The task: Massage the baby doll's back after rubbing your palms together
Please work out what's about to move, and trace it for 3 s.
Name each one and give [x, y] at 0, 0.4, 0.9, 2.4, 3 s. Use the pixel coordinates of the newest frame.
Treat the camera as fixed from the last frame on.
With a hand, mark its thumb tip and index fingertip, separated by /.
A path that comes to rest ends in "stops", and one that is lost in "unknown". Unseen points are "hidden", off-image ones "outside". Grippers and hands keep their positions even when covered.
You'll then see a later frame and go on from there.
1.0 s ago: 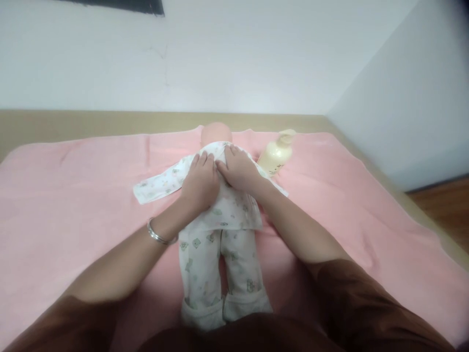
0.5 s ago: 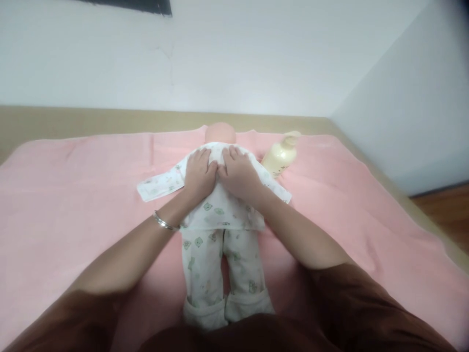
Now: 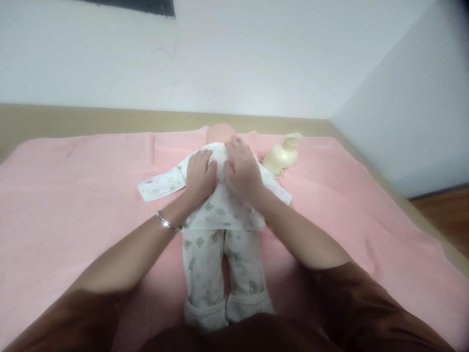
left hand: [213, 162]/[215, 154] [212, 162]/[217, 156] [213, 162]/[219, 157] [227, 167]/[230, 152] [254, 116]/[278, 118]
right hand: [229, 162]/[223, 147] [226, 161]/[221, 143] [225, 166]/[215, 152] [268, 123]/[272, 137] [273, 116]/[271, 138]

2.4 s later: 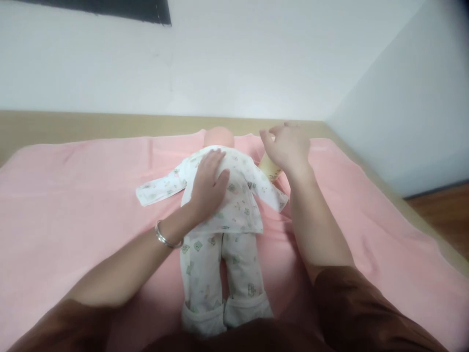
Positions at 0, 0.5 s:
left hand: [223, 170]/[226, 156] [249, 120]/[272, 122]

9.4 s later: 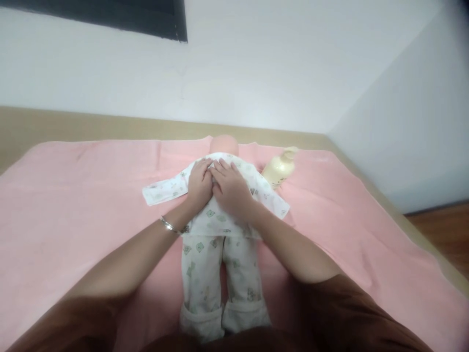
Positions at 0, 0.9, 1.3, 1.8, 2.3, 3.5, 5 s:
left hand: [208, 171]/[216, 162] [208, 171]/[215, 161] [208, 170]/[214, 161] [220, 176]/[222, 165] [220, 172]/[220, 163] [217, 171]/[218, 163] [214, 168]/[217, 165]
right hand: [217, 181]/[210, 169] [226, 171]/[226, 156] [215, 190]/[213, 171] [228, 170]/[232, 157] [227, 171]/[230, 157] [227, 174]/[231, 159] [223, 179]/[223, 169]

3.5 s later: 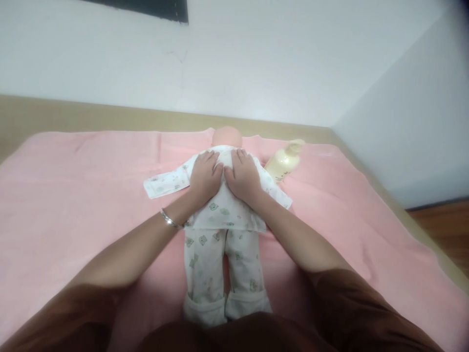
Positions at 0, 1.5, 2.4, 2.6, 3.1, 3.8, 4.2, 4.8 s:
right hand: [229, 167]/[233, 152] [226, 172]/[226, 162] [225, 173]/[230, 156] [227, 169]/[229, 155] [227, 175]/[225, 158] [229, 167]/[223, 157] [229, 164]/[235, 153] [230, 160]/[235, 157]

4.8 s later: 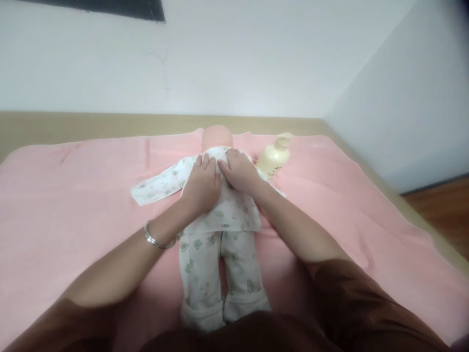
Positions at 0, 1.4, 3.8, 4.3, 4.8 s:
left hand: [215, 172]/[214, 160] [209, 167]/[212, 162] [207, 164]/[212, 158] unknown
right hand: [220, 161]/[225, 156] [219, 163]/[222, 157] [218, 166]/[212, 149] [219, 166]/[211, 146] [243, 141]/[235, 115]

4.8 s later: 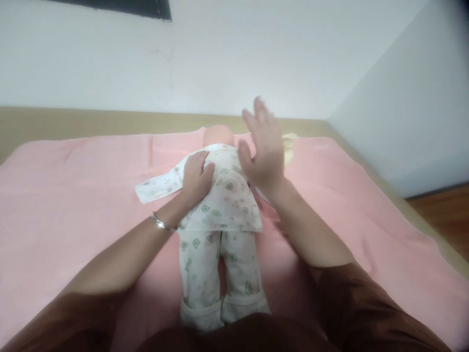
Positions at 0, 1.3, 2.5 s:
right hand: [246, 140]/[239, 114] [268, 121]/[266, 144] [276, 124]/[272, 117]

